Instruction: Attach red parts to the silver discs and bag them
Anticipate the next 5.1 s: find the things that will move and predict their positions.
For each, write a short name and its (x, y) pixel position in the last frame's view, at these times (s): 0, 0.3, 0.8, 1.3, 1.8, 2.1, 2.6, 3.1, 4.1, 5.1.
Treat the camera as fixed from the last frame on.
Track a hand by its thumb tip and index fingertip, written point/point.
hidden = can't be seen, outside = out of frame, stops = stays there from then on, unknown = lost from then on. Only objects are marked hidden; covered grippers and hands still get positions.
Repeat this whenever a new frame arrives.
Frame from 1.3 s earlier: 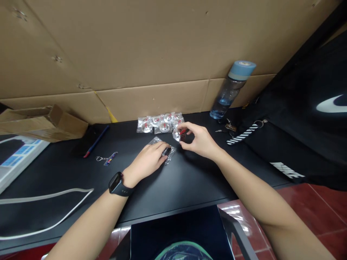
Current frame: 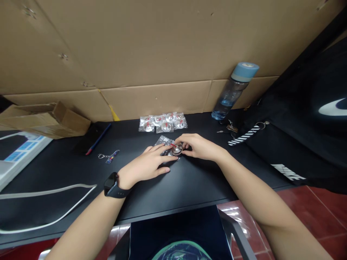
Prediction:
silver disc with red center: (177, 149) (177, 150) (176, 150) (178, 151) (178, 151) (183, 150) (184, 152) (180, 152) (177, 152) (169, 143)
left hand: (168, 168)/(178, 159) (168, 169)/(179, 160) (168, 167)/(178, 159) (168, 168)/(178, 159) (168, 167)/(177, 158) (168, 168)/(178, 159) (168, 169)/(178, 159) (169, 169)/(178, 159) (168, 171)/(179, 161) (155, 153)/(165, 156)
right hand: (183, 152)/(175, 147) (180, 157)/(175, 148) (182, 154)/(179, 153) (180, 155)/(178, 152) (179, 154)/(173, 148) (185, 156)/(179, 153) (187, 157)/(180, 155) (183, 155)/(177, 153) (180, 156)/(177, 153) (172, 148)/(169, 139)

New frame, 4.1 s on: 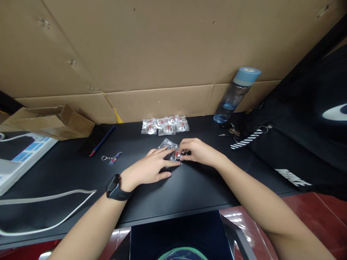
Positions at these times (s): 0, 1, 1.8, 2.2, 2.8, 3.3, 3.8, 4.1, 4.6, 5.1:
silver disc with red center: (179, 155) (169, 146) (166, 142) (171, 144) (170, 148) (170, 143) (164, 140) (157, 128) (157, 131) (157, 131)
small clear plastic bag: (169, 148) (169, 150) (165, 141) (171, 144) (170, 148) (170, 143) (164, 141) (156, 128) (157, 131) (157, 131)
left hand: (170, 173)/(181, 164) (157, 156)/(167, 158) (162, 146)/(158, 137) (165, 146)/(168, 144) (165, 150)/(168, 145) (164, 145)/(167, 135) (162, 143)/(161, 132) (155, 132)/(152, 121) (154, 131)/(150, 123) (153, 139)/(150, 126)
right hand: (182, 159)/(179, 156) (174, 150)/(171, 142) (177, 145)/(179, 144) (182, 146)/(175, 142) (176, 151)/(174, 146) (178, 146)/(175, 137) (178, 145)/(175, 137) (181, 144)/(176, 134) (182, 146)/(177, 139) (187, 154)/(180, 146)

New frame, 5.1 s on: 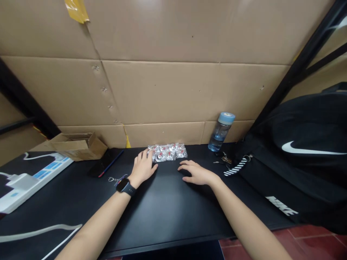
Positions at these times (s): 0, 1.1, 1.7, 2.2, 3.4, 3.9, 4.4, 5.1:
silver disc with red center: (159, 156) (159, 156) (159, 156) (161, 157) (171, 175) (168, 183) stops
small clear plastic bag: (159, 157) (159, 157) (159, 157) (161, 158) (173, 174) (172, 163) (169, 159) (167, 161)
left hand: (156, 163)/(155, 152) (152, 171)/(151, 164) (141, 167)/(133, 162) (158, 168)/(162, 156) (165, 167)/(166, 160) (168, 168)/(167, 157) (162, 161)/(158, 152) (160, 161)/(160, 147)
right hand: (185, 179)/(179, 171) (186, 179)/(184, 164) (185, 180)/(183, 167) (185, 180)/(183, 166) (173, 164)/(175, 166) (176, 158)/(177, 158) (175, 160)/(180, 150) (174, 162)/(173, 160)

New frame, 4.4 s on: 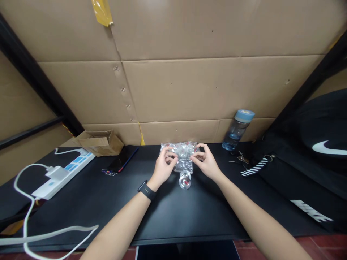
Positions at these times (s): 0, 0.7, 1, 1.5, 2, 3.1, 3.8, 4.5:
small clear plastic bag: (184, 157) (184, 159) (183, 157) (154, 140) (144, 145) (149, 149) stops
silver disc with red center: hidden hidden hidden (183, 152) (180, 154) (186, 159) (185, 161) (176, 170)
small clear plastic bag: hidden hidden hidden (183, 153) (180, 155) (186, 158) (186, 159) (193, 152)
left hand: (178, 159)/(173, 150) (177, 159)/(175, 145) (182, 167)/(178, 151) (157, 151)/(162, 149) (155, 155)/(157, 151) (179, 161)/(180, 158) (179, 163)/(178, 159) (173, 163)/(172, 163)
right hand: (191, 158)/(196, 149) (190, 161)/(188, 158) (190, 162)/(187, 151) (194, 158)/(191, 147) (186, 161)/(180, 154) (190, 157)/(191, 157) (189, 158)/(191, 158) (198, 151)/(200, 148)

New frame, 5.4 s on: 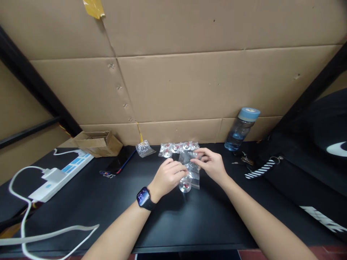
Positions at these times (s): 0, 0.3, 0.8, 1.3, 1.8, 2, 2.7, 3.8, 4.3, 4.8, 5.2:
small clear plastic bag: (191, 168) (143, 143) (147, 147) (144, 149) (144, 149) (144, 149) (144, 149) (144, 149) (144, 149) hidden hidden
silver disc with red center: hidden (195, 155) (195, 155) (197, 151) (182, 172) (182, 170) (184, 175) (187, 180) stops
small clear plastic bag: hidden (195, 156) (195, 155) (197, 151) (183, 169) (182, 168) (183, 168) (179, 149) (181, 158) (144, 148) (143, 150)
left hand: (183, 172)/(186, 175) (146, 149)/(147, 148) (154, 157)/(151, 153) (156, 156)/(153, 151) (183, 172)/(183, 159) (182, 175)/(184, 164) (180, 165)/(181, 165) (183, 169)/(185, 162) (176, 164)/(183, 162) (151, 157)/(152, 156) (156, 156)/(157, 153)
right hand: (193, 160)/(196, 153) (200, 152)/(198, 151) (199, 161)/(192, 154) (197, 154)/(194, 152) (185, 167)/(183, 169) (186, 165)/(183, 167) (188, 164)/(188, 159) (186, 157)/(190, 146) (189, 159)/(192, 147) (183, 164)/(177, 158) (167, 155)/(166, 153)

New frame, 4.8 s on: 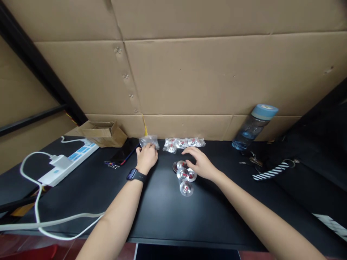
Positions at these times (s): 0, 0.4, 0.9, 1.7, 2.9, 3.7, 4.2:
silver disc with red center: (171, 148) (171, 147) (190, 157) (191, 166) stops
small clear plastic bag: (170, 148) (169, 146) (189, 158) (191, 158) (170, 151) (145, 142) (145, 142)
left hand: (155, 150)/(156, 149) (160, 150)/(161, 147) (184, 169)/(183, 151) (183, 157)/(183, 158) (170, 154)/(172, 154) (159, 151)/(157, 147) (159, 149)/(156, 144)
right hand: (188, 160)/(182, 154) (172, 150)/(170, 148) (193, 153)/(190, 154) (198, 158)/(199, 146) (197, 155)/(197, 152) (190, 157)/(187, 152) (179, 145)/(178, 143)

